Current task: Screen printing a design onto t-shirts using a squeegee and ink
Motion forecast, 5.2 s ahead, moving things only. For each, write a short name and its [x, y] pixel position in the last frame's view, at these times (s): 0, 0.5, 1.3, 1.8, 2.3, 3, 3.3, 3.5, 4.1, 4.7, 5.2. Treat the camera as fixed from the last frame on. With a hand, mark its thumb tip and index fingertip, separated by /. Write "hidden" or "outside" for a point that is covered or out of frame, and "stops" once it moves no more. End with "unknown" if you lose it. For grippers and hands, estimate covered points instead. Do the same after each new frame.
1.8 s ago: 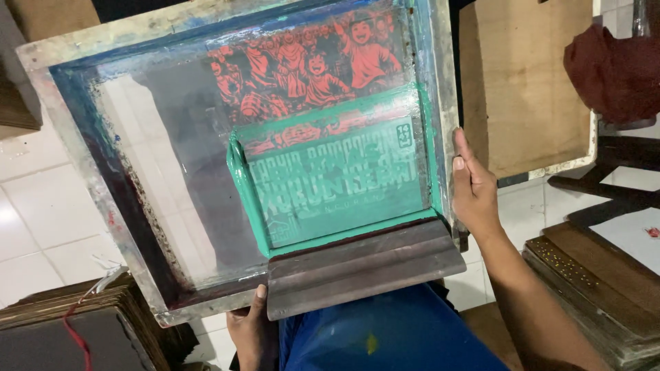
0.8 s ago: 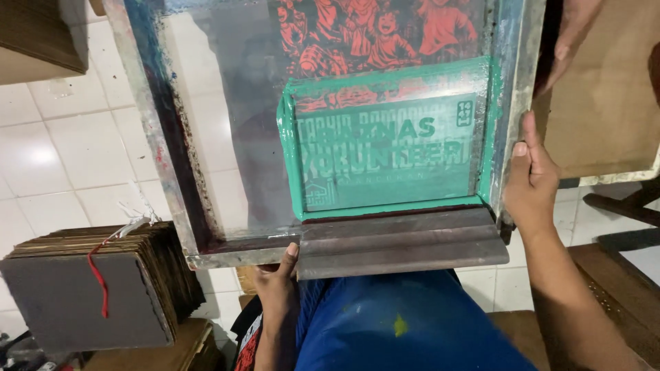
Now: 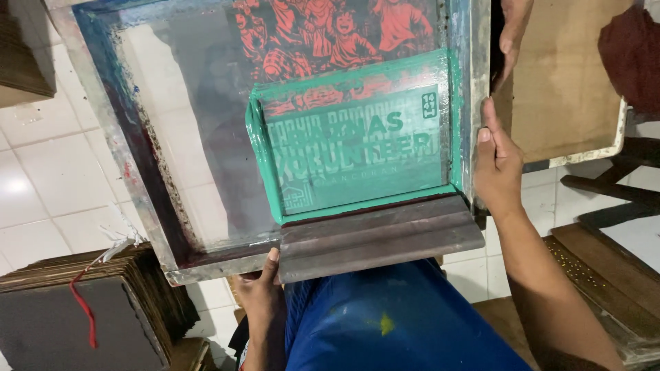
screen printing frame with green ink: [289, 113] [300, 107] [288, 105] [284, 108] [301, 107] [299, 109] [299, 109] [300, 111] [281, 114] [290, 108] [298, 109]
dark wooden squeegee: [379, 239] [379, 239] [379, 239] [379, 239] [377, 218] [375, 178] [363, 61] [363, 118] [364, 157] [363, 92] [370, 209]
right hand: [484, 133]/[490, 102] [484, 133]/[488, 104] [483, 133]/[488, 103] [485, 135]/[496, 103] [406, 227]/[366, 198] [381, 182]/[372, 175] [364, 74]/[375, 54] [368, 118]/[351, 110] [376, 149]/[358, 147] [378, 104]/[354, 82] [376, 207]/[363, 202]

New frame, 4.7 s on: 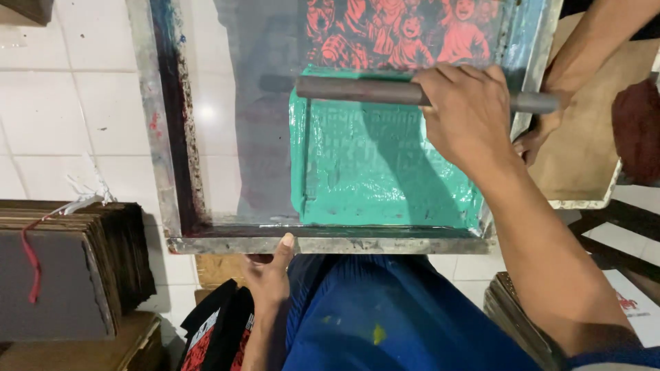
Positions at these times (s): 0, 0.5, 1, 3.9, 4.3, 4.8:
screen printing frame with green ink: [335, 95] [343, 98] [345, 91] [165, 267] [316, 117] [349, 108]
dark wooden squeegee: [425, 95] [407, 208] [395, 237] [315, 317] [389, 251] [398, 242]
left hand: [288, 236]/[274, 225] [297, 237]/[267, 226] [215, 240]/[139, 267] [93, 369]/outside [169, 214]/[172, 224] [200, 182]/[187, 223]
right hand: [432, 110]/[417, 84] [410, 210]/[398, 202] [397, 271]/[389, 236] [428, 249]/[404, 241] [504, 235]/[489, 216] [507, 237]/[507, 213]

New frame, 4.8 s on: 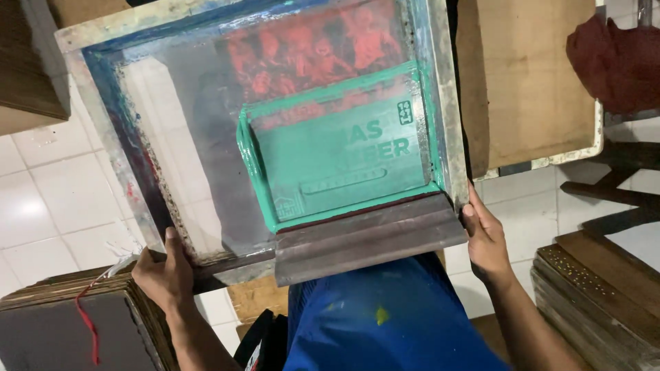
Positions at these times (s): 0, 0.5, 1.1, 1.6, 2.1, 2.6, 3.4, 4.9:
screen printing frame with green ink: [278, 129] [279, 127] [289, 121] [291, 121] [292, 120] [293, 123] [291, 118] [292, 116]
left hand: [169, 231]/[165, 271] [173, 232]/[169, 272] [176, 233]/[171, 271] [176, 230]/[170, 269] [178, 231]/[173, 269] [177, 241]/[176, 263] [159, 258]/[133, 264] [226, 266]/[255, 269]
right hand: [468, 207]/[472, 183] [471, 206]/[477, 181] [469, 204]/[473, 181] [468, 207]/[475, 184] [467, 206]/[472, 179] [470, 130]/[466, 105] [465, 127]/[469, 101] [463, 129]/[468, 103]

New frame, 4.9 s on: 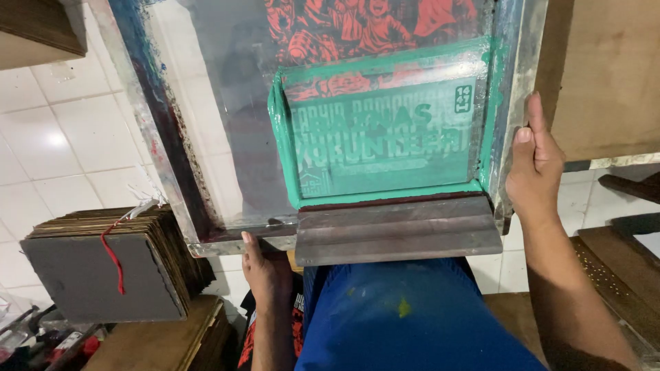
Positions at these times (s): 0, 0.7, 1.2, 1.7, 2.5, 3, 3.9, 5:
screen printing frame with green ink: [328, 88] [329, 86] [330, 88] [323, 90] [313, 90] [306, 92] [326, 89] [317, 95]
left hand: [242, 234]/[270, 241] [248, 236]/[257, 264] [250, 236]/[255, 264] [249, 234]/[254, 264] [247, 234]/[254, 265] [256, 235]/[267, 231] [292, 236]/[286, 229] [292, 233]/[290, 233]

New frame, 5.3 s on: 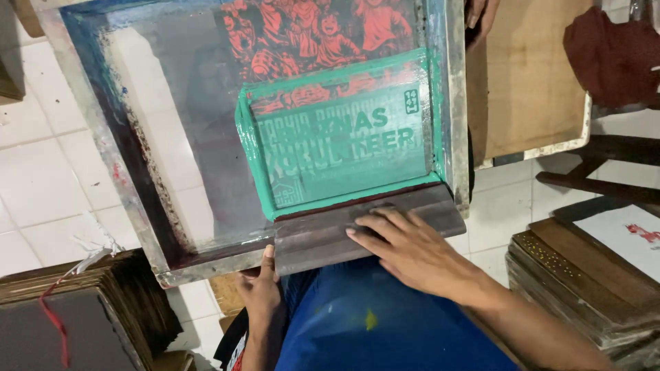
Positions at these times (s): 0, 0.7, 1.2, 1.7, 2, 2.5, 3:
screen printing frame with green ink: [273, 111] [294, 100] [282, 103] [280, 106] [277, 109] [290, 104] [293, 111]
dark wooden squeegee: [368, 229] [383, 207] [354, 67] [355, 115] [358, 115] [370, 132] [363, 161]
left hand: [268, 247]/[267, 269] [282, 244]/[263, 241] [272, 249]/[269, 252] [277, 248]/[269, 246] [276, 250]/[259, 243] [282, 249]/[264, 243] [282, 248]/[258, 241]
right hand: [383, 255]/[350, 230] [380, 216]/[374, 204] [350, 83]/[344, 68] [371, 128]/[343, 109] [372, 128]/[350, 109] [372, 146]/[358, 130] [366, 162]/[350, 156]

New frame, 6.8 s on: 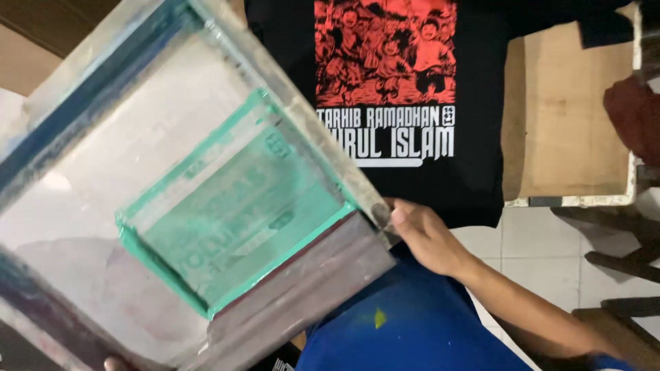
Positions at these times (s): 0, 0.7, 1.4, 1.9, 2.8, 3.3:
screen printing frame with green ink: [165, 201] [322, 137] [331, 138] [328, 139] [332, 131] [333, 131]
dark wooden squeegee: [297, 299] [379, 266] [388, 262] stops
left hand: [113, 327]/[127, 342] [201, 206]/[199, 227] [203, 210]/[201, 236] [206, 205]/[201, 235] [206, 204]/[196, 232] [207, 204]/[194, 235]
right hand: [391, 214]/[377, 222] [510, 252]/[489, 252] [500, 253]/[497, 234] [492, 258]/[498, 239] [485, 252]/[494, 231] [483, 248]/[491, 226]

